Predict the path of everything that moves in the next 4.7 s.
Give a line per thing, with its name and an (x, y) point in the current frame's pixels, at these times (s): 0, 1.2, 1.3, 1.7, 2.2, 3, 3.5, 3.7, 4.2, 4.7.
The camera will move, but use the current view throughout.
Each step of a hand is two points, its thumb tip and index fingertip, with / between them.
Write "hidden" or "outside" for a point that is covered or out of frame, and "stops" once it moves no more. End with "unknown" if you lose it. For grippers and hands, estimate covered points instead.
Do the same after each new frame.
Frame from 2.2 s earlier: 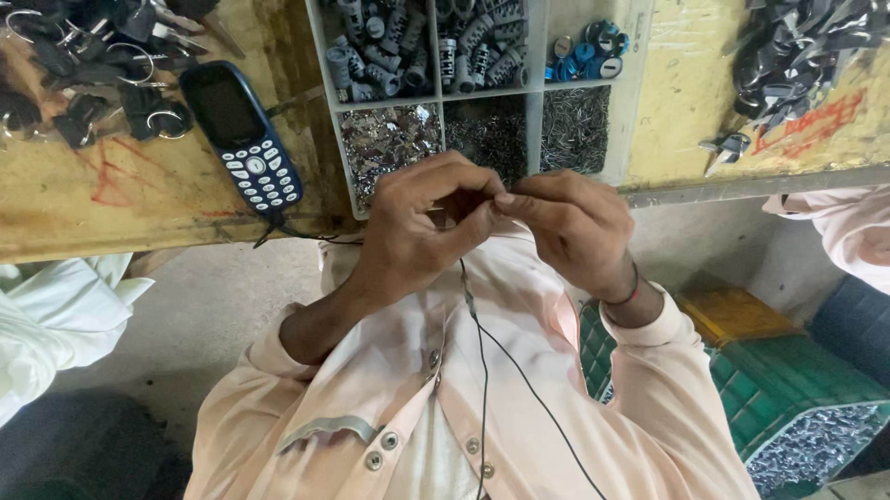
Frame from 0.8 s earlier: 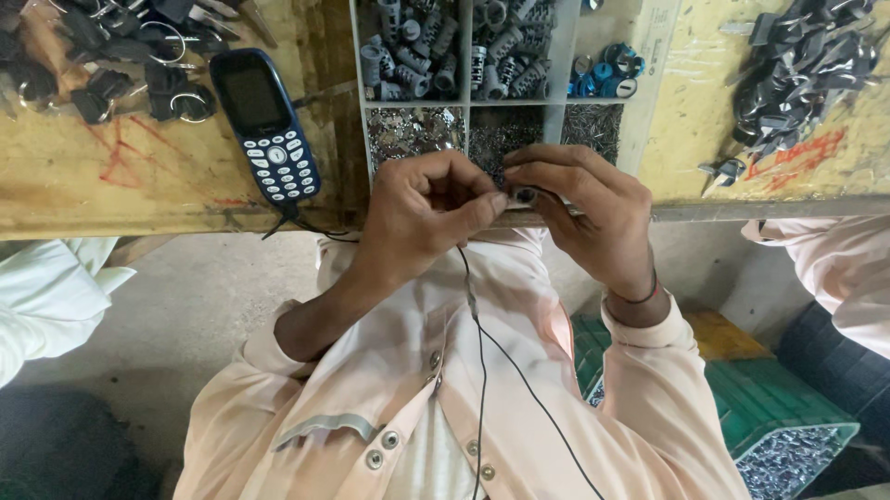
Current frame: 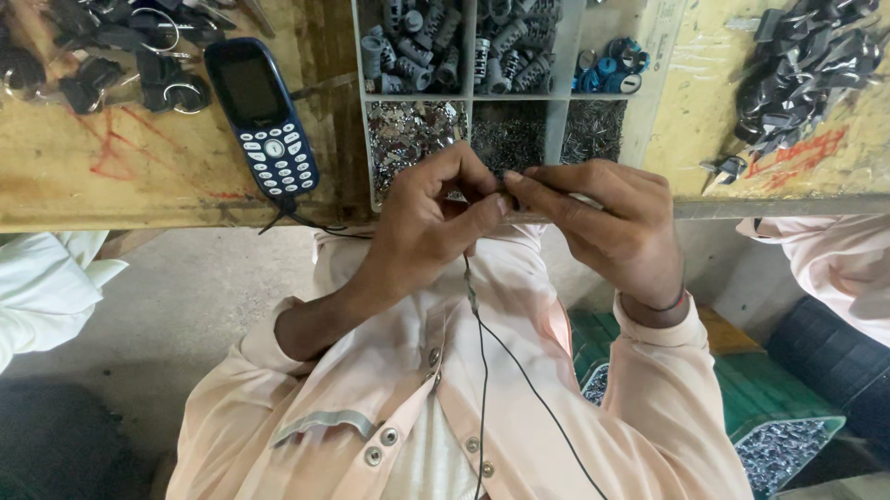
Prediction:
grey lock cylinder: (506, 192) (506, 209) (509, 182) (497, 202) (526, 199) (496, 187) hidden hidden hidden (685, 89)
blue lock cap: hidden hidden hidden hidden (543, 203) (511, 190) (529, 199) (523, 202) (599, 157) (688, 105)
pair of black-headed keys: hidden hidden hidden hidden hidden hidden (554, 197) (557, 205) (544, 202) (688, 136)
left hand: (505, 204)/(486, 201) (497, 210)/(479, 210) (507, 205)/(493, 185) (506, 208)/(510, 194) (534, 217)/(530, 205) (554, 192)/(573, 164) (559, 205)/(591, 178) (540, 216)/(569, 181) (558, 219)/(586, 161) (459, 191)/(452, 181)
right hand: (541, 203)/(516, 181) (526, 195)/(518, 184) (524, 190)/(520, 176) (630, 10)/(641, 0) (578, 197)/(578, 180) (824, 34)/outside (600, 193)/(594, 148) (614, 200)/(614, 136) (590, 228)/(606, 142) (556, 185)/(569, 169)

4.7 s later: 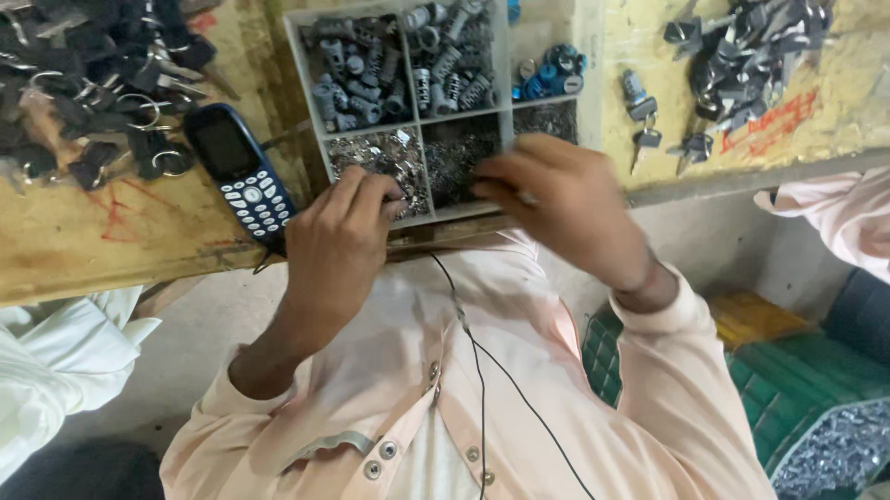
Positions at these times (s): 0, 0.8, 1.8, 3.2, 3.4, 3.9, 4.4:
left hand: (400, 208)/(389, 200) (408, 205)/(421, 178) (412, 190)/(412, 174) (430, 194)/(434, 180) (430, 190)/(435, 177) (443, 201)/(445, 189) (443, 197)/(444, 187)
right hand: (483, 189)/(491, 173) (484, 170)/(483, 161) (477, 158)/(479, 151) (458, 184)/(460, 184) (471, 167)/(466, 162) (453, 187)/(470, 159) (540, 149)/(545, 144)

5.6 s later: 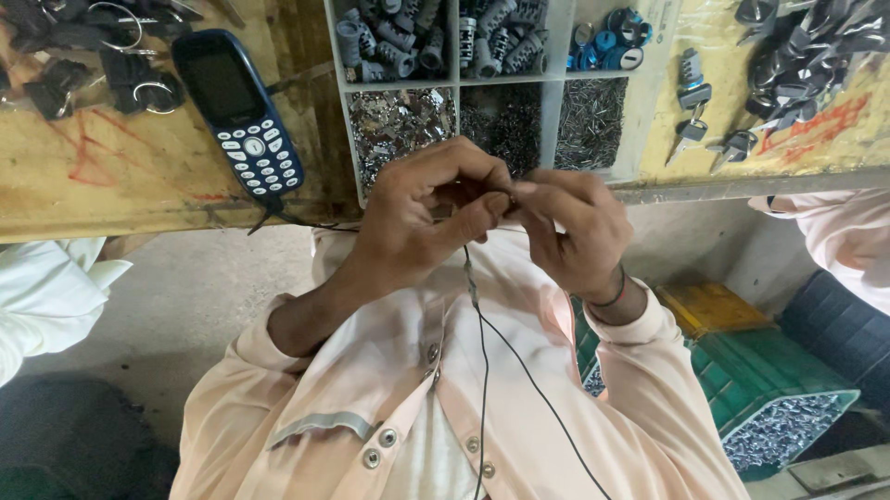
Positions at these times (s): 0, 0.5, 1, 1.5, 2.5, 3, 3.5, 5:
small metal shutter plate: (508, 199) (479, 210) (472, 220) (464, 192) (495, 193) hidden hidden hidden
left hand: (501, 203)/(501, 188) (468, 212)/(475, 202) (464, 228)/(467, 221) (459, 197)/(462, 190) (489, 202)/(482, 195) (491, 197)/(479, 196) (480, 216)/(471, 207) (490, 193)/(494, 186)
right hand: (510, 196)/(533, 185) (485, 207)/(492, 205) (486, 217)/(490, 218) (525, 41)/(534, 17) (532, 174)/(515, 170) (523, 179)/(511, 167) (511, 184)/(502, 177) outside

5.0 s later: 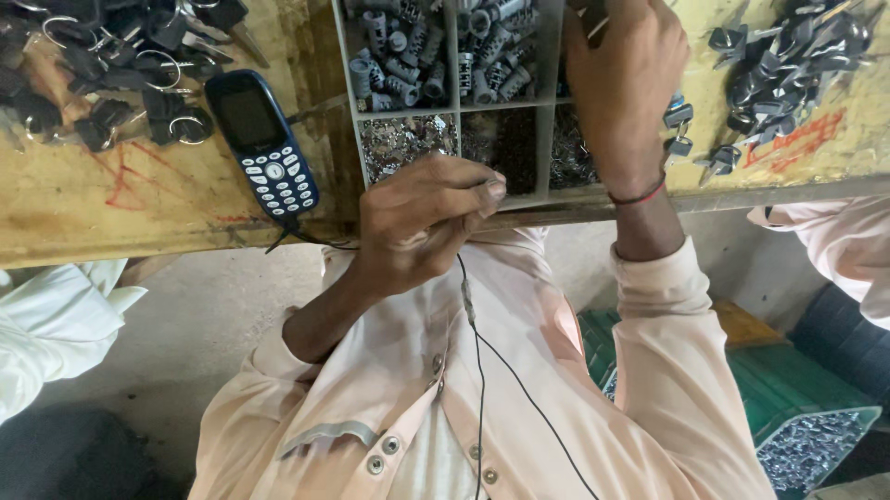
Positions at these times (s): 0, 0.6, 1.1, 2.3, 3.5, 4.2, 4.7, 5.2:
grey lock cylinder: (668, 85) (668, 85) (668, 85) (526, 252) hidden hidden hidden hidden
pair of black-headed keys: (679, 131) (679, 131) (679, 131) (529, 200) hidden hidden hidden hidden
grey lock cylinder: (491, 194) (503, 198) (511, 197) hidden hidden hidden hidden hidden
small metal shutter plate: hidden hidden hidden hidden hidden (400, 180) (470, 197) (514, 194)
left hand: (489, 202)/(491, 196) (491, 225)/(501, 200) (530, 206)/(533, 175) (510, 240)/(501, 218) (400, 191)/(409, 173) (393, 181)/(391, 170) (467, 203)/(443, 183) (495, 204)/(506, 184)
right hand: (573, 12)/(595, 18) (530, 204)/(541, 173) (697, 140)/(705, 123) (510, 268)/(530, 186) (523, 158)/(522, 162) (510, 157)/(516, 158) (509, 198)/(502, 199) (521, 191)/(520, 189)

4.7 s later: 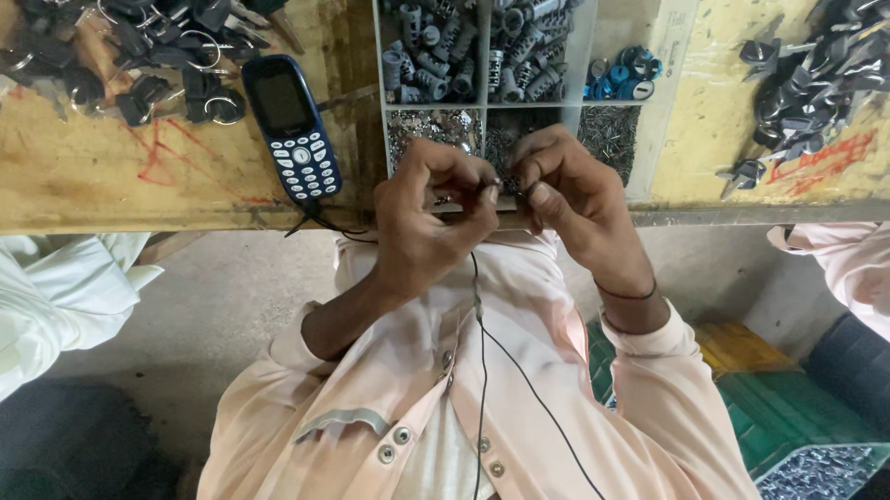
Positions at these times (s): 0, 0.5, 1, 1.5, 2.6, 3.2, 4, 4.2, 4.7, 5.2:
grey lock cylinder: hidden hidden hidden hidden hidden hidden (520, 194) (517, 192) (505, 184) (532, 196)
small metal shutter plate: (496, 185) (540, 184) (520, 179) (537, 186) (530, 209) (491, 224) (500, 214) (504, 196) hidden hidden
left hand: (493, 191)/(471, 169) (521, 194)/(534, 173) (514, 176)/(514, 169) (532, 190)/(531, 176) (517, 212)/(518, 200) (488, 230)/(491, 223) (484, 218)/(491, 208) (495, 203)/(490, 197) (503, 192)/(485, 191) (514, 203)/(532, 187)
right hand: (535, 188)/(527, 190) (546, 184)/(545, 182) (611, 152)/(624, 142) (620, 154)/(628, 148) (532, 218)/(546, 206) (505, 230)/(504, 227) (516, 201)/(517, 149) (528, 186)/(516, 165) (544, 213)/(516, 178) (624, 59)/(638, 59)

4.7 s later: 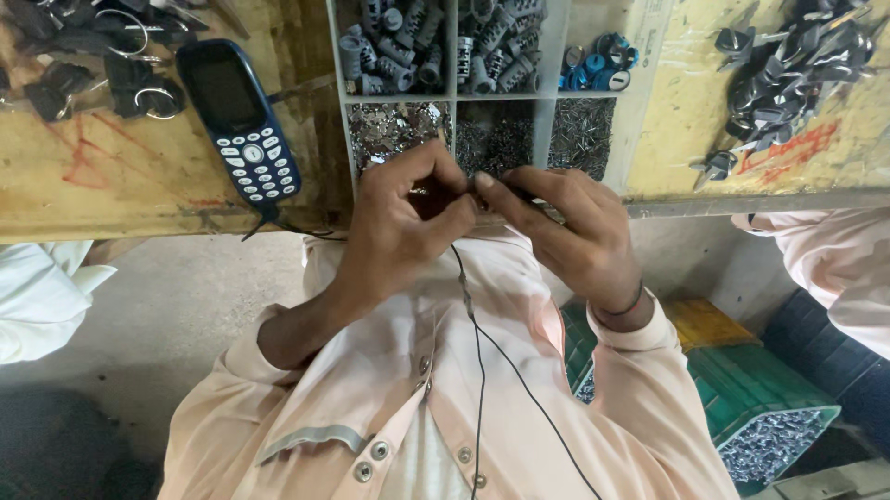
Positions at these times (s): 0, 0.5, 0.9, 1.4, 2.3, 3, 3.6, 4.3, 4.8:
grey lock cylinder: (476, 190) (505, 205) (505, 205) (494, 198) (518, 204) (524, 225) (505, 197) hidden hidden
blue lock cap: hidden hidden hidden (648, 49) (533, 205) (540, 230) (522, 201) hidden hidden
pair of black-headed keys: (734, 40) (734, 40) (734, 40) (734, 40) (734, 40) (734, 40) (729, 84) (513, 220) hidden
left hand: (474, 200)/(455, 199) (486, 212)/(505, 196) (497, 209)/(505, 198) (491, 208)/(489, 196) (503, 227)/(498, 219) (533, 241)/(547, 205) (498, 201)/(520, 177) (512, 229)/(525, 197) (486, 206)/(480, 160)
right hand: (519, 219)/(488, 186) (602, 51)/(617, 51) (611, 32)/(622, 32) (649, 44)/(649, 26) (557, 203)/(547, 183) (557, 227)/(551, 184) (771, 67)/(777, 72) (553, 216)/(553, 167) (745, 127)/(836, 51)

